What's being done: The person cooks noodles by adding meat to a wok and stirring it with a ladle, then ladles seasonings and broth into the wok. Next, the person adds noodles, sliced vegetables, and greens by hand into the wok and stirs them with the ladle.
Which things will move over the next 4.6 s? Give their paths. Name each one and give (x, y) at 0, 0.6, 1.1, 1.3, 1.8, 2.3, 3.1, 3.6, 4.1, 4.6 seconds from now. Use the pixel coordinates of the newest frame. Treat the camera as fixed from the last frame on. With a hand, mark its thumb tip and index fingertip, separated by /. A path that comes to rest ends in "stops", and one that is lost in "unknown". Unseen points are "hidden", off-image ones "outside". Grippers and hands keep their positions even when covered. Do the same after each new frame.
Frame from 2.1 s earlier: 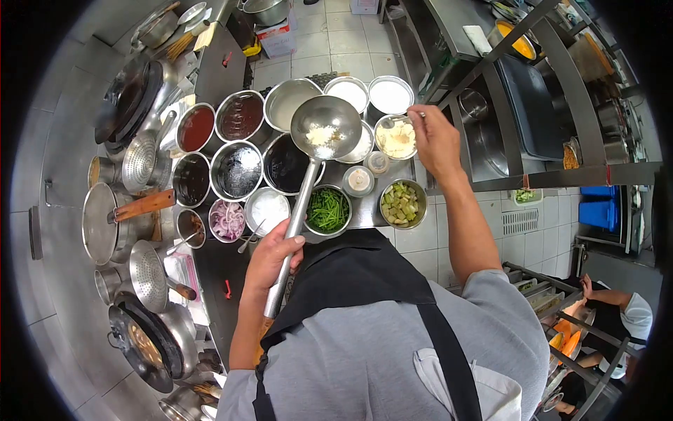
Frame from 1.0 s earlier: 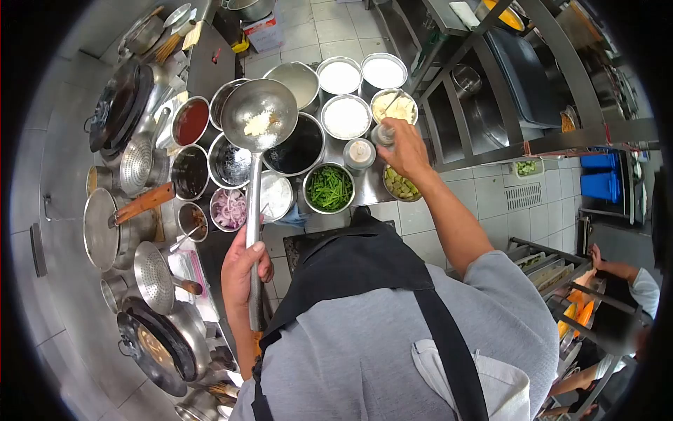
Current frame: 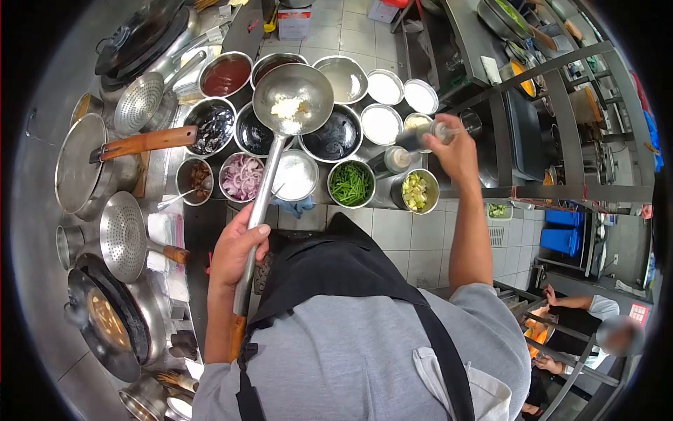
long steel ladle with wooden grip: (267, 179) (269, 182) (278, 171) (279, 172) (284, 178) (282, 185) (284, 178) (291, 178) (313, 174) (201, 264)
small seasoning bottle: (423, 135) (379, 141) (375, 148) stops
large squeeze bottle of dark sauce: (391, 161) (391, 161) (391, 161) (391, 161) (446, 162) (345, 184) (366, 200) (371, 198) (424, 161) (413, 165)
left hand: (268, 228)/(272, 201) (274, 234)/(273, 205) (280, 228)/(279, 199) (281, 225)/(282, 197) (286, 216)/(291, 193) (290, 220)/(297, 200) (290, 214)/(296, 193) (292, 217)/(298, 194) (309, 231)/(312, 203) (222, 291)/(215, 253)
right hand: (423, 138)/(436, 120) (386, 147)/(380, 122) (389, 146)/(382, 114) (397, 174)/(408, 135) (430, 172)/(461, 128) (342, 156)/(327, 173) (365, 175)/(346, 193) (366, 185)/(356, 174) (408, 164)/(431, 144) (402, 172)/(426, 145)

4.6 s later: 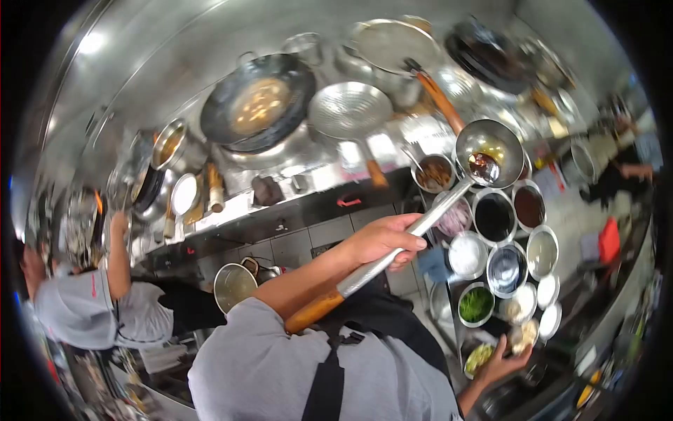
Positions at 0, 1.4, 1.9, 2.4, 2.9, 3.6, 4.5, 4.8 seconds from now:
long steel ladle with wooden grip: (433, 215) (266, 97) (281, 95) (265, 115) (277, 111) (492, 331) (497, 329) (489, 250)
left hand: (423, 240)/(438, 223) (242, 137)/(240, 141) (245, 136)/(243, 140) (241, 138)/(238, 142) (243, 137)/(240, 142) (250, 134)/(246, 133) stops
right hand: (505, 336)/(530, 341) (278, 135)/(284, 123) (291, 133)/(299, 121) (277, 168)/(285, 151) (273, 183)/(287, 162) (435, 369)/(458, 359) (441, 371)/(460, 360) (418, 333)/(444, 317)

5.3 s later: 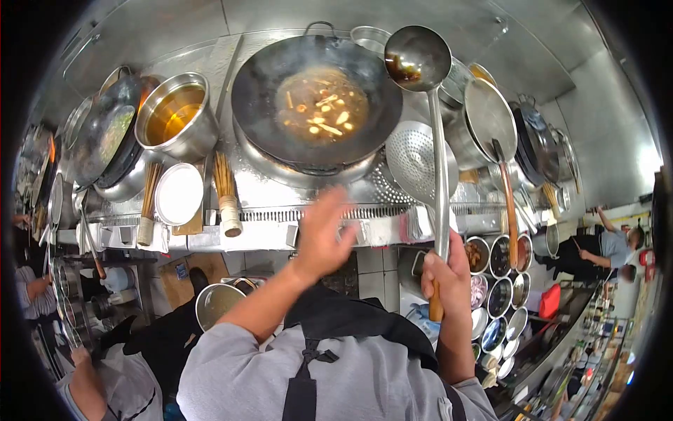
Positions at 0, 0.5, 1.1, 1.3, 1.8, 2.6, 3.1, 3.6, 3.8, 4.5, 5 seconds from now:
long steel ladle with wooden grip: (440, 153) (358, 146) (393, 167) (393, 169) (390, 165) (366, 149) (385, 127) (522, 40) (528, 59) (517, 58) (516, 56)
black wok with meat and broth: (317, 103) (317, 103) (317, 103) (317, 103) (317, 103) (317, 101) (319, 99) (328, 97) stops
left hand: (357, 226)/(354, 211) (407, 265)/(409, 257) (411, 258)/(409, 250) (412, 257)/(410, 249) (411, 257)/(409, 249) (345, 183)/(343, 174) (347, 174)/(346, 172) stops
right hand: (428, 256)/(436, 226) (378, 209)/(380, 188) (428, 243)/(426, 215) (431, 247)/(428, 217) (423, 247)/(421, 218) (377, 219)/(385, 192) (389, 205)/(398, 177) (502, 49)/(508, 50) (506, 69)/(514, 69) stops

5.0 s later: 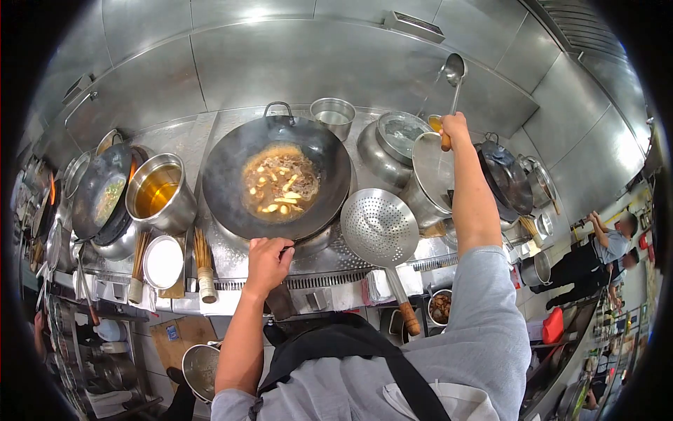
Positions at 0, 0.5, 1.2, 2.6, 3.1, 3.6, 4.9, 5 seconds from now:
long steel ladle with wooden grip: (455, 100) (435, 159) (403, 281) stops
block of pale noodles: hidden hidden hidden hidden hidden hidden (257, 356) (275, 244)
left hand: (292, 251)/(291, 246) (290, 250)/(289, 247) (290, 250)/(289, 247) outside outside unknown
right hand: (442, 120)/(451, 114) (427, 232)/(437, 207) (425, 333)/(432, 310) (278, 406)/(274, 402) (273, 398)/(268, 394) (268, 414)/(262, 409) (355, 385)/(342, 374) (376, 378)/(364, 365)

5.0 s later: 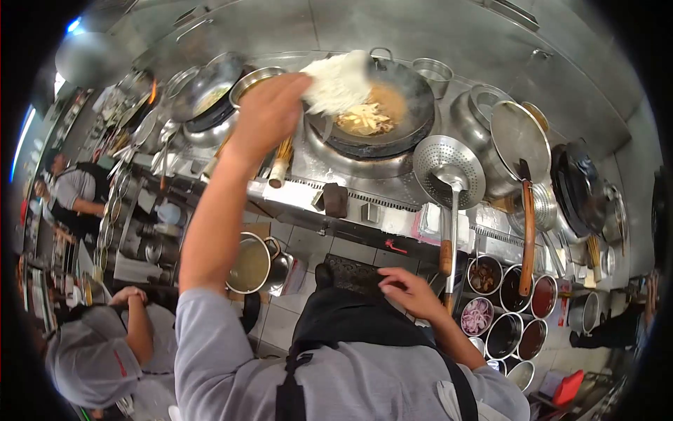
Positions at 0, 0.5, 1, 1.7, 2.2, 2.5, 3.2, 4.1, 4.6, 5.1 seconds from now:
long steel ladle with wooden grip: (454, 223) (455, 220) (470, 165) (395, 146) (380, 140) (383, 138) (382, 141) (383, 148) (395, 146) (382, 142)
block of pale noodles: (335, 83) (360, 110) stops
left hand: (292, 101)/(310, 83) (354, 157)/(357, 142) (352, 147)/(355, 138) (354, 144)/(358, 143) stops
right hand: (385, 289)/(381, 271) (447, 289)/(462, 272) (431, 242)/(447, 226) (407, 196)/(413, 172) (394, 174)/(393, 151) (385, 184)/(393, 160) (384, 184)/(391, 163) (384, 193)/(394, 170) (396, 189)/(406, 165) (385, 182)/(395, 161)

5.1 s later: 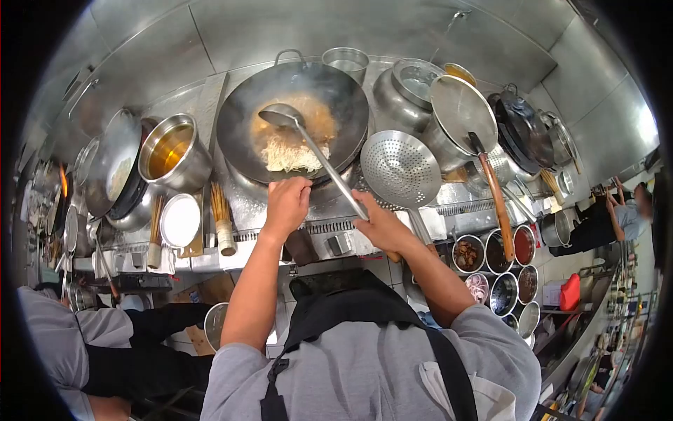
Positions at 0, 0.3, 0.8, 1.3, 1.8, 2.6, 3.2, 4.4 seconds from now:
long steel ladle with wooden grip: (328, 168) (333, 171) (475, 52) (480, 39) (414, 68) (330, 171) (337, 179) (302, 138)
left hand: (308, 188)/(309, 186) (310, 190)/(310, 185) (321, 270)/(315, 255) (324, 283)/(318, 270) (306, 211)/(302, 191) (314, 220)/(307, 192) (317, 218)/(313, 194) (314, 221)/(312, 204)
right hand: (356, 221)/(356, 192) (363, 228)/(363, 200) (459, 73)/(469, 65) (469, 56)/(477, 50) (423, 126)/(428, 105) (376, 235)/(370, 202) (370, 237)/(369, 205) (326, 178)/(324, 151)

